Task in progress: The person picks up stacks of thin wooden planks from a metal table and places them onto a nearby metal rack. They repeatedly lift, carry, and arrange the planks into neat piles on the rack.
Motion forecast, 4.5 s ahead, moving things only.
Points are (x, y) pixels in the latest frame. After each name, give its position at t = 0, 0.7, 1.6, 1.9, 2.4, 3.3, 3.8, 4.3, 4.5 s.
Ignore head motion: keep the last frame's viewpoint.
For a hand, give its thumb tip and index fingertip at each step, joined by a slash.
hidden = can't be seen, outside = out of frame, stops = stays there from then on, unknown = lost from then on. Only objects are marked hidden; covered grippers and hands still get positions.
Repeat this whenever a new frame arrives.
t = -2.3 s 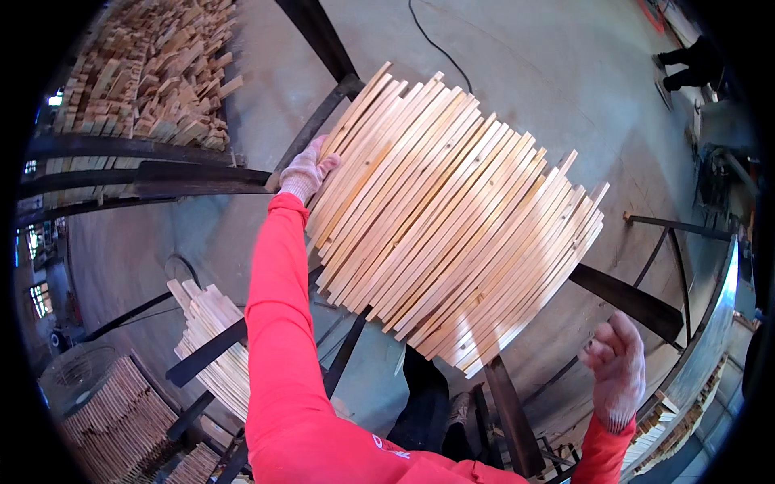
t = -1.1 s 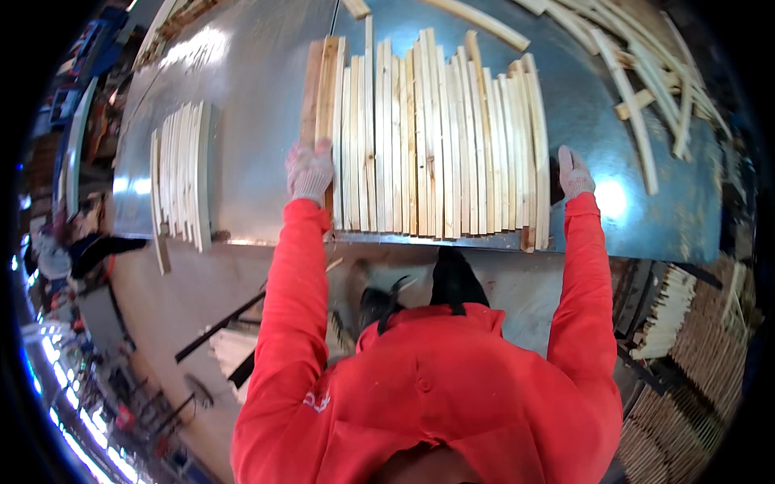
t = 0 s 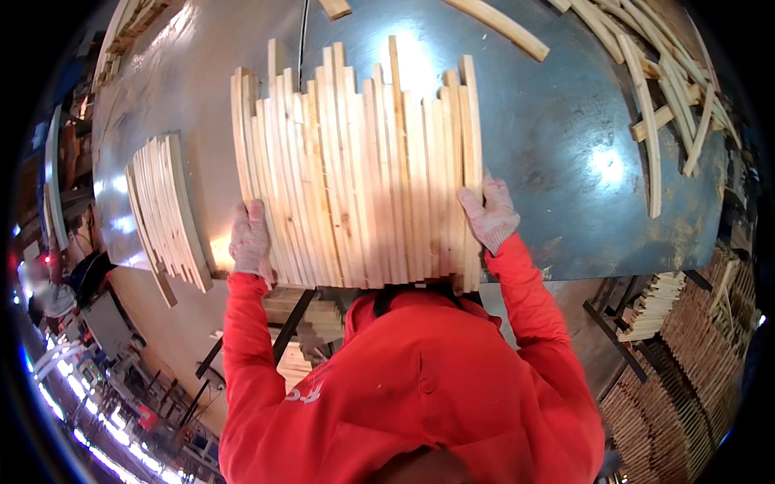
wide row of wooden planks: (361, 179) (440, 183) (438, 181) (433, 177) stops
thick bundle of wooden planks: hidden hidden (558, 172) (531, 173) (530, 160) (555, 152) (558, 163) (482, 152) (466, 176)
left hand: (259, 202)/(249, 205) (512, 114)/(494, 90) (503, 113)/(480, 104) (503, 166)/(484, 159) (477, 73)/(451, 59) outside (419, 78)/(403, 76) (462, 50)/(432, 36) (478, 33)/(444, 30)
right hand: (465, 193)/(487, 166) (511, 222)/(519, 188) (549, 199)/(556, 176) (517, 197)/(528, 173) (520, 183)/(526, 156) (547, 180)/(547, 135) (553, 216)/(549, 182) (475, 194)/(483, 150) (459, 193)/(455, 166)

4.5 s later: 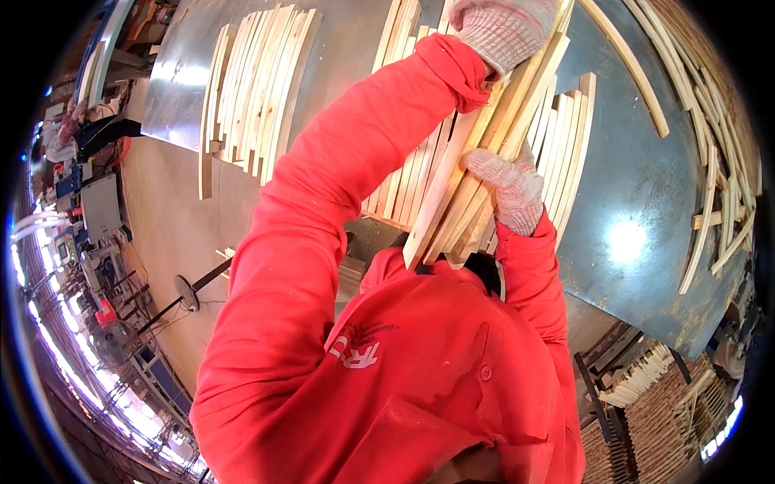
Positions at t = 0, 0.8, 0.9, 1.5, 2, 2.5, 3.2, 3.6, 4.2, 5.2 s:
thick bundle of wooden planks: (490, 139) (572, 177) (578, 163) (368, 252) (370, 165) (472, 106) (462, 175) (409, 160) (513, 201) (205, 347)
curved wooden plank: hidden hidden hidden hidden hidden hidden hidden (345, 102) (468, 282) hidden
left hand: outside (458, 87)/(439, 56) (451, 68)/(450, 58) (307, 198)/(244, 179) (354, 103)/(266, 75) outside (104, 78)/(112, 70) (256, 227)/(260, 227) (423, 329)/(425, 257) (214, 369)/(211, 367)
right hand: (473, 151)/(482, 126) (575, 195)/(572, 168) (572, 184)/(580, 158) (409, 270)/(351, 258) (382, 200)/(368, 181) (420, 139)/(375, 143) (488, 186)/(457, 122) (431, 148)/(388, 116) (533, 224)/(488, 185) (206, 356)/(203, 335)

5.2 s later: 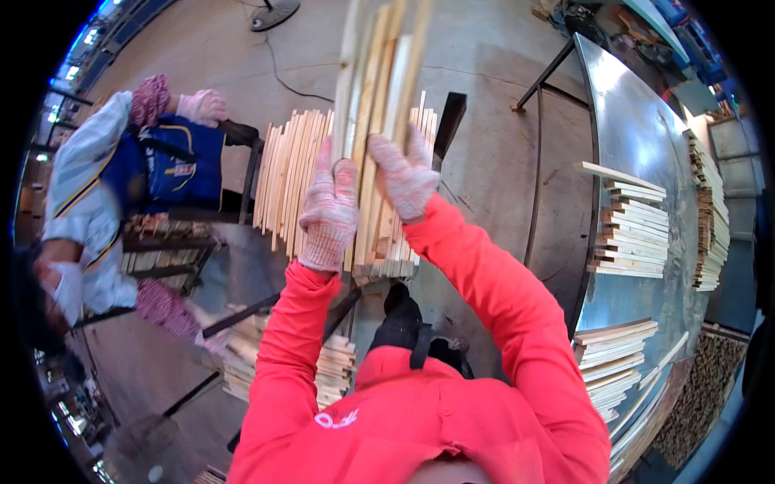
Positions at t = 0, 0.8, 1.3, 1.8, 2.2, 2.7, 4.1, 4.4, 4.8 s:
wide row of wooden planks: (612, 363) (612, 363) (612, 363) (614, 358) (616, 347) (619, 342) (595, 344) stops
thick bundle of wooden planks: (373, 127) (416, 174) (408, 184) stops
thin bundle of wooden planks: hidden hidden hidden hidden hidden hidden (634, 269) (589, 331) (590, 326)
left hand: (351, 163)/(329, 140) (413, 196)/(399, 198) (389, 176)/(378, 159) (618, 313)/(620, 291) (616, 308)/(616, 285) (605, 332)/(621, 300) (602, 298)/(609, 282) (558, 373)/(563, 357) (560, 383)/(563, 368)
right hand: (376, 142)/(393, 122) (417, 203)/(439, 203) (522, 241)/(530, 230) (595, 409)/(584, 414) (615, 402)/(613, 403) (656, 309)/(661, 306) (652, 369)/(655, 368) (650, 346)/(658, 350) (653, 350)/(656, 353)

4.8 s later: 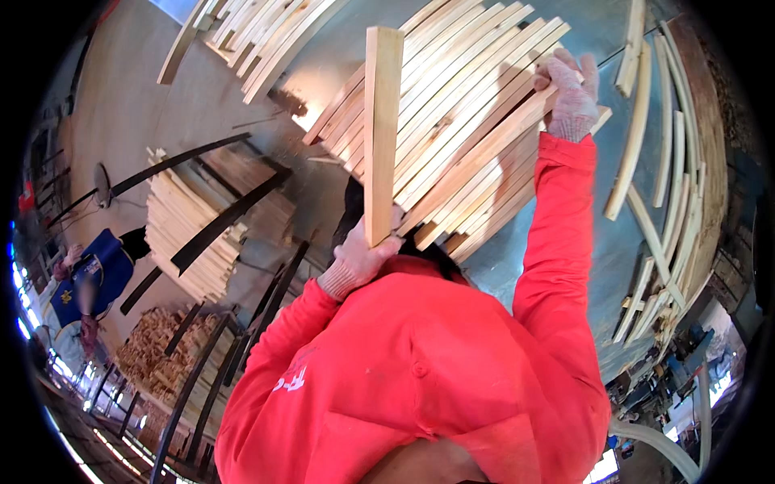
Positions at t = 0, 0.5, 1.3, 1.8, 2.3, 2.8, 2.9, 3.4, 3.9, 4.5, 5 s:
wide row of wooden planks: (454, 127) (454, 127) (454, 127) (454, 127) (454, 127) (454, 127) (454, 127) (454, 127) (454, 127) (453, 76) (456, 51)
thin bundle of wooden planks: (381, 136) (351, 125) (465, 152) (521, 207) (293, 214) (163, 238) (186, 217) (179, 216) hidden hidden hidden
single wooden plank: (482, 155) (543, 138) (524, 167) hidden hidden hidden hidden hidden hidden hidden hidden
left hand: (395, 242)/(391, 217) (390, 231)/(385, 208) (443, 277)/(421, 207) (491, 291)/(468, 218) (361, 279)/(302, 234) (195, 255)/(179, 262) (210, 234)/(201, 235) (210, 186)/(188, 192) (133, 196)/(127, 175) outside outside
right hand: (552, 59)/(573, 57) (557, 20)/(561, 14) outside (586, 93)/(577, 73) (319, 2)/outside (202, 203)/(213, 172) (211, 199)/(225, 171) (259, 228)/(262, 194) (555, 183)/(574, 184) (548, 91)/(564, 88) (535, 84)/(553, 77)

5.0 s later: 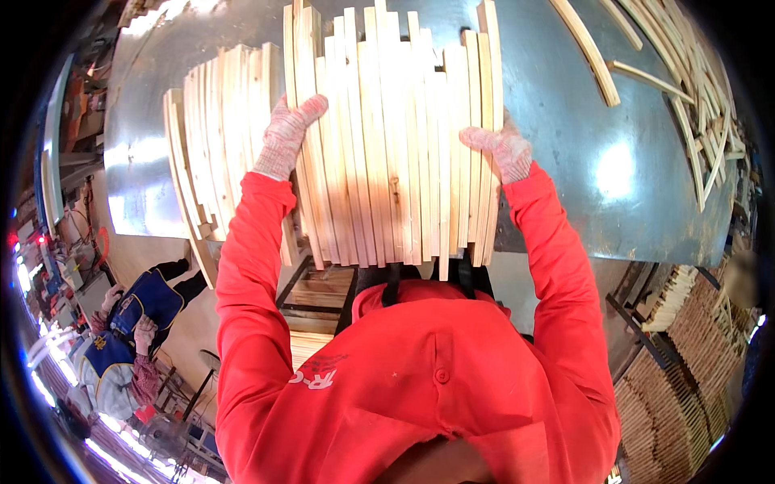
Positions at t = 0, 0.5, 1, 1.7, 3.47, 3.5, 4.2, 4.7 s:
wide row of wooden planks: (394, 139) (419, 83) (413, 138) (367, 179) (396, 159) stops
small row of wooden planks: (220, 139) (220, 139) (220, 139) (232, 177) (263, 184) stops
knotty wooden plank: hidden hidden hidden hidden (486, 115) (486, 116) (454, 81) (433, 61)
left hand: (322, 93)/(295, 91) (237, 24)/(297, 5) (346, 129)/(324, 112) (204, 198)/(194, 207) (369, 293)/(384, 278) (369, 294)/(385, 280) (352, 323)/(385, 306) (370, 261)/(386, 256)
right hand: (464, 131)/(477, 97) (574, 55)/(537, 16) (485, 130)/(505, 100) (460, 172)/(477, 131) (361, 50)/(368, 40) (358, 47)/(365, 36) outside (376, 40)/(377, 29)

